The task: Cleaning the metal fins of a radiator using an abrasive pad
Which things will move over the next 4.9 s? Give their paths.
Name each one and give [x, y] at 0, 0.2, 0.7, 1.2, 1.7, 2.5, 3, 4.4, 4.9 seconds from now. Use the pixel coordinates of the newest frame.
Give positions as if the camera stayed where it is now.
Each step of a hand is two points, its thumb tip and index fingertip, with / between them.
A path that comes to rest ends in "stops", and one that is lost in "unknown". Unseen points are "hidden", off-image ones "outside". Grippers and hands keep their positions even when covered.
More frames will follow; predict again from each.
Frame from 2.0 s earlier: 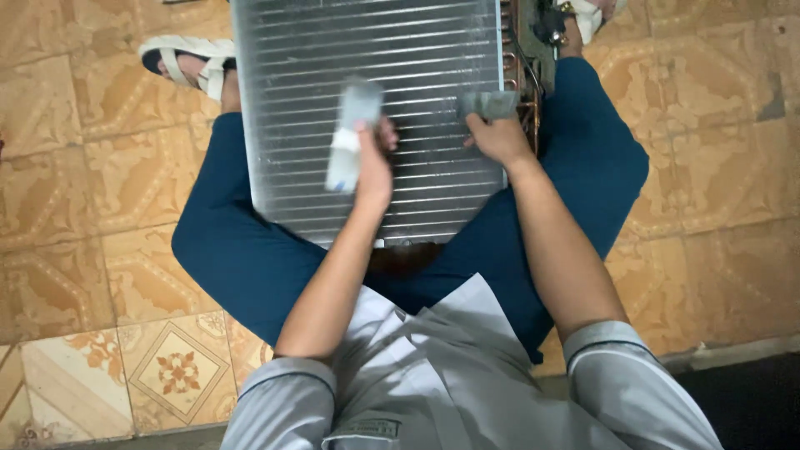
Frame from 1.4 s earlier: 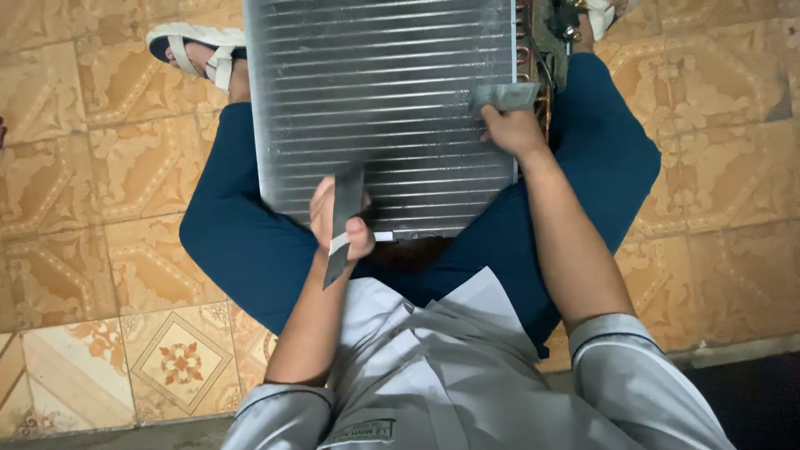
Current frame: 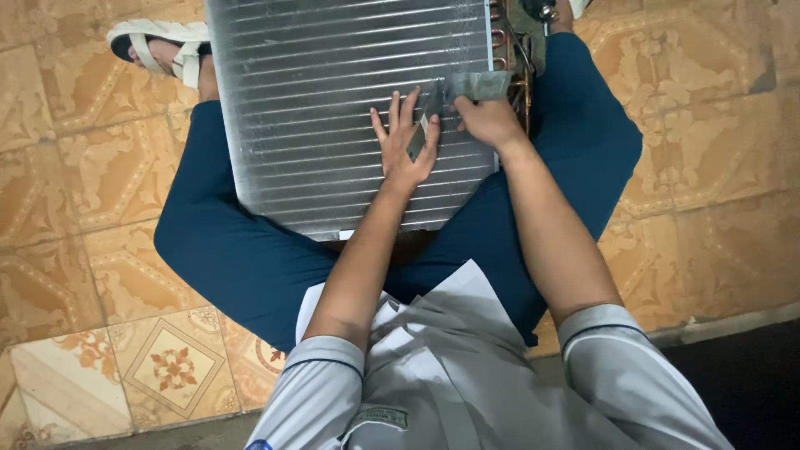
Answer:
left hand: [436, 121]/[432, 119] [436, 122]/[434, 124] [439, 127]/[428, 113] [437, 128]/[434, 111] [438, 130]/[433, 112] [442, 126]/[437, 93] [422, 122]/[416, 99] [431, 131]/[407, 99] [432, 132]/[408, 99]
right hand: [457, 101]/[451, 113] [459, 102]/[451, 112] [457, 106]/[451, 116] [459, 103]/[453, 103] [456, 106]/[451, 114] [465, 101]/[455, 101] [466, 101]/[461, 110] [459, 106]/[449, 79] [459, 105]/[447, 80]

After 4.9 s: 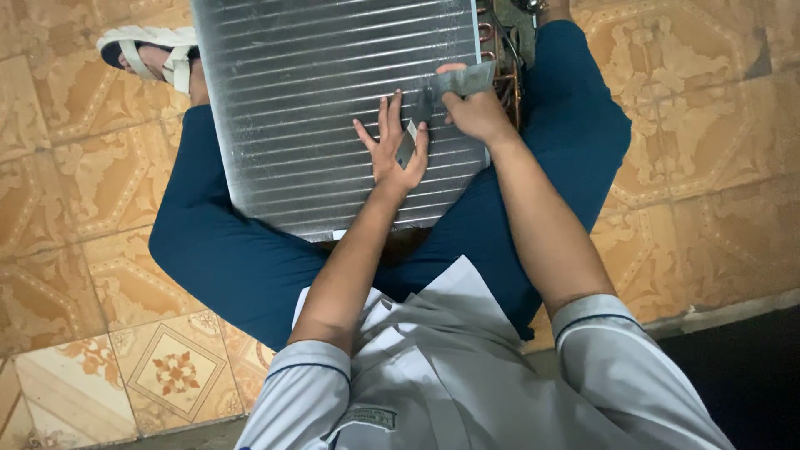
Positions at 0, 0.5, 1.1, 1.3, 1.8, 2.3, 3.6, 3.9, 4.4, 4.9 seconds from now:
left hand: [424, 127]/[399, 95] [423, 125]/[399, 94] [423, 125]/[398, 96] [424, 123]/[398, 95] [421, 125]/[398, 96] [423, 124]/[399, 96] [429, 130]/[406, 102] [428, 131]/[405, 101] [427, 131]/[421, 121] [427, 129]/[403, 101]

